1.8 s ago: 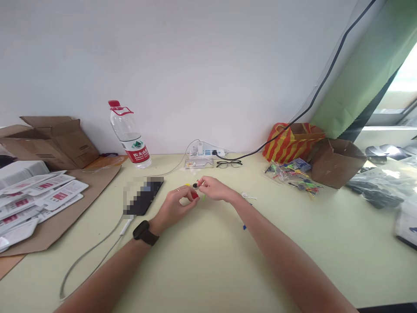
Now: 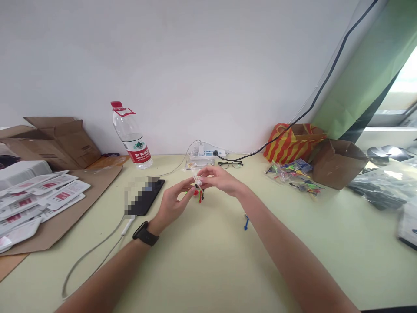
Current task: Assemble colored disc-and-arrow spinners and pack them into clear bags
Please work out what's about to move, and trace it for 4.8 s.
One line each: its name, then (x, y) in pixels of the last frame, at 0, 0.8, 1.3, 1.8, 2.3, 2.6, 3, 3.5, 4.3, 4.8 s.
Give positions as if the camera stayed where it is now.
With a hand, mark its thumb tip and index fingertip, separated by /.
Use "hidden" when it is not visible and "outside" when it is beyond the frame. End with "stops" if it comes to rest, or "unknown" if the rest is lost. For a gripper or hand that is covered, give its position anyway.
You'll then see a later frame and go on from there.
white plastic disc: (198, 183) (195, 188) (192, 199) (190, 198) (187, 199) stops
white arrow stick: (197, 181) (196, 194) (210, 184) (210, 185) (210, 185) hidden hidden hidden hidden hidden
blue plastic disc: hidden hidden hidden (248, 216) (214, 193) (196, 192) (194, 187) (195, 189) (191, 202) (192, 199)
blue arrow stick: (247, 223) (247, 223) (247, 223) (249, 220) (213, 197) (198, 192) (194, 190) (197, 192) (206, 192) (203, 189)
left hand: (195, 190)/(196, 180) (195, 192)/(197, 187) (195, 201)/(190, 203) (190, 200)/(188, 200) (197, 199)/(197, 189) (201, 196)/(199, 188) (194, 188)/(193, 182) (196, 193)/(195, 190) (190, 206)/(190, 195) (194, 204)/(194, 184)
right hand: (198, 179)/(198, 179) (194, 190)/(194, 190) (206, 190)/(205, 190) (251, 219)/(245, 209) (217, 193)/(213, 187) (197, 188)/(196, 181) (195, 188)/(193, 178) (195, 193)/(194, 189) (208, 188)/(208, 182) (201, 192)/(199, 192)

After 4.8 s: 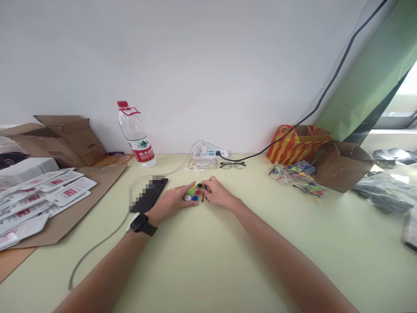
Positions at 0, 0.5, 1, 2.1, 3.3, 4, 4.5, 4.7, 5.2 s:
clear plastic bag: hidden hidden hidden (292, 172) (294, 169) (286, 166) (244, 173) (251, 168) (263, 162)
blue arrow stick: hidden hidden hidden hidden hidden hidden (238, 178) (239, 180) (240, 187)
red plastic disc: hidden hidden hidden hidden hidden hidden (252, 184) (257, 192) (257, 192)
red arrow stick: hidden hidden hidden hidden hidden hidden (249, 183) (250, 186) (255, 197)
left hand: (197, 203)/(197, 183) (200, 202)/(202, 185) (197, 198)/(196, 180) (196, 201)/(194, 181) (231, 182)/(229, 179) (232, 179)/(230, 177) (238, 192)/(234, 175) (238, 193)/(236, 182) (231, 185)/(228, 180)
right hand: (204, 191)/(202, 192) (206, 193)/(203, 192) (201, 193)/(199, 186) (199, 201)/(201, 194) (299, 169)/(301, 168) (297, 165)/(292, 163) (250, 164)/(245, 161) (259, 157)/(256, 154) (272, 156)/(269, 154)

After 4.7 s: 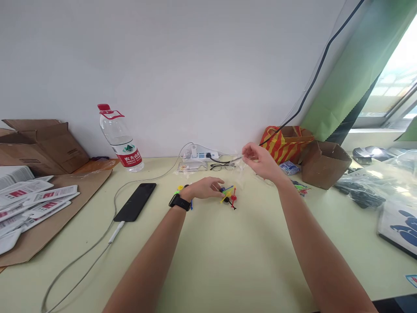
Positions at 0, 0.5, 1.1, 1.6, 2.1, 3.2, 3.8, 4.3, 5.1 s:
clear plastic bag: (236, 172) (250, 165) hidden hidden hidden hidden hidden hidden hidden
white plastic disc: hidden hidden (228, 180) (224, 171) (206, 172) (201, 187) stops
blue plastic disc: (222, 188) (225, 191) (225, 191) (225, 191) (225, 191) (228, 186) (213, 170) (212, 172) (205, 187)
blue arrow stick: (223, 186) (224, 193) (224, 193) (224, 193) (224, 193) (227, 185) (214, 171) (213, 177) (225, 178)
black plastic disc: (227, 199) (227, 199) (227, 199) (227, 199) (227, 199) (227, 199) (227, 199) (227, 199) (219, 204)
black arrow stick: (230, 203) (230, 203) (230, 203) (230, 203) (230, 203) (230, 203) (230, 203) (230, 203) (222, 207)
red arrow stick: (234, 191) (236, 201) stops
left hand: (226, 197)/(226, 184) (220, 188)/(218, 183) (225, 193)/(226, 190) (217, 177)/(217, 174) (211, 175)/(208, 174) (206, 185)/(205, 181) (215, 174)/(214, 172) (217, 177)/(216, 175) (209, 185)/(208, 182)
right hand: (245, 160)/(243, 158) (260, 158)/(256, 156) (232, 180)/(228, 178) (229, 171)/(229, 173) (208, 172)/(209, 172) (230, 187)/(227, 186) (214, 171)/(213, 173) (214, 176)/(213, 174) (229, 212)/(223, 208)

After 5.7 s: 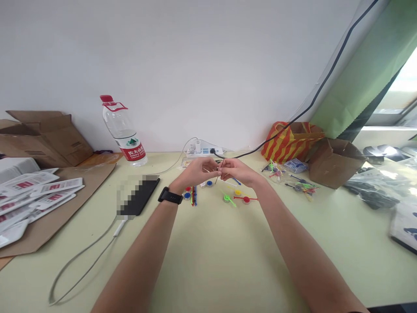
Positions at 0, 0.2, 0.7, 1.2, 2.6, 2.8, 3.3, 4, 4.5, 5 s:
black plastic disc: (218, 169) (216, 168) (209, 192) hidden hidden hidden hidden hidden hidden hidden
green plastic disc: (227, 198) (227, 198) (227, 198) (226, 194) (213, 191) (210, 188) stops
green arrow stick: (230, 201) (230, 201) (230, 201) (227, 195) (221, 175) (223, 181) (222, 183) (222, 183) (222, 183) hidden
yellow plastic disc: (238, 192) (238, 192) (238, 192) (238, 192) (238, 192) (238, 192) (237, 191) (217, 172) (203, 196) (202, 192)
yellow arrow stick: hidden hidden hidden hidden hidden hidden (236, 190) (218, 174) (231, 185) (231, 185)
red plastic disc: (246, 199) (246, 199) (246, 199) (246, 199) (246, 199) (246, 199) (246, 199) (246, 199) (246, 199) (218, 175)
red arrow stick: (246, 198) (246, 198) (246, 198) (246, 198) (246, 198) (246, 198) (246, 198) (246, 198) (247, 197) (222, 174)
left hand: (222, 174)/(220, 172) (220, 175)/(217, 172) (210, 198)/(208, 194) (208, 195)/(205, 185) (214, 197)/(215, 192) (212, 195)/(213, 187) (215, 190)/(213, 180) (217, 178)/(220, 176) (204, 201)/(204, 197) (219, 181)/(218, 173)
right hand: (218, 172)/(221, 171) (219, 174)/(218, 170) (222, 184)/(221, 179) (223, 195)/(224, 191) (222, 180)/(219, 174) (225, 183)/(227, 180) (239, 192)/(236, 188) (219, 174)/(219, 172) (240, 200)/(240, 190) (218, 174)/(220, 173)

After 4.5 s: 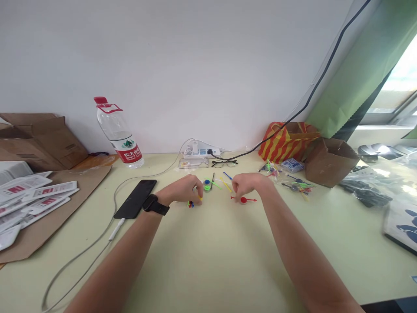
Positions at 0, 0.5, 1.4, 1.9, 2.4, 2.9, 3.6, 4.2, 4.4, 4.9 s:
green arrow stick: (217, 184) hidden hidden hidden hidden (212, 198) (212, 199) hidden hidden hidden
yellow arrow stick: (227, 185) (227, 185) hidden hidden (220, 179) hidden hidden hidden hidden (211, 189)
red plastic disc: (243, 200) (214, 177) (211, 200) (205, 194) stops
red arrow stick: (242, 199) (215, 177) (217, 179) (219, 179) (220, 180) hidden hidden hidden hidden hidden
left hand: (201, 203)/(200, 199) (215, 183)/(215, 175) (212, 205)/(212, 204) (198, 180)/(197, 180) (188, 179)/(187, 179) (190, 174)/(190, 174) (199, 196)/(202, 181) (199, 191)/(203, 179) (201, 192)/(204, 179) (190, 188)/(192, 175)
right hand: (237, 201)/(237, 192) (214, 176)/(216, 175) (217, 180)/(214, 172) (219, 186)/(215, 188) (221, 185)/(222, 178) (209, 183)/(210, 181) (212, 192)/(209, 184) (205, 195)/(204, 182) (205, 194)/(205, 181) (206, 191)/(212, 178)

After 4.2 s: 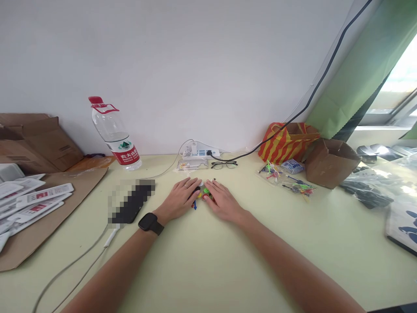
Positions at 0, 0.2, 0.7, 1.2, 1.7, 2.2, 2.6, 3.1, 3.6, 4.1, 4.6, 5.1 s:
clear plastic bag: (270, 172) (270, 172) (270, 172) (267, 171) (247, 176) (243, 179) (247, 178) (266, 174) (269, 173) (273, 173) stops
black disc-and-arrow spinner: hidden hidden hidden hidden hidden hidden hidden (240, 182) (242, 182) (238, 171) (222, 179) (223, 185)
left hand: (199, 193)/(203, 181) (201, 194)/(203, 181) (190, 190)/(192, 176) (195, 194)/(196, 178) (222, 192)/(223, 195) (211, 195)/(212, 195) (220, 190)/(223, 181) (229, 199)/(238, 181) (235, 199)/(246, 191) (216, 173)/(219, 167) (224, 180)/(223, 179) (222, 189)/(223, 189)
right hand: (205, 197)/(204, 184) (205, 197)/(205, 183) (206, 194)/(212, 179) (267, 174)/(268, 172) (257, 171)/(257, 172) (254, 168)/(249, 164) (256, 164)/(251, 162) (278, 156)/(272, 156) (251, 176)/(244, 174) (238, 175)/(237, 172) (222, 179)/(222, 177) (230, 186)/(228, 183)

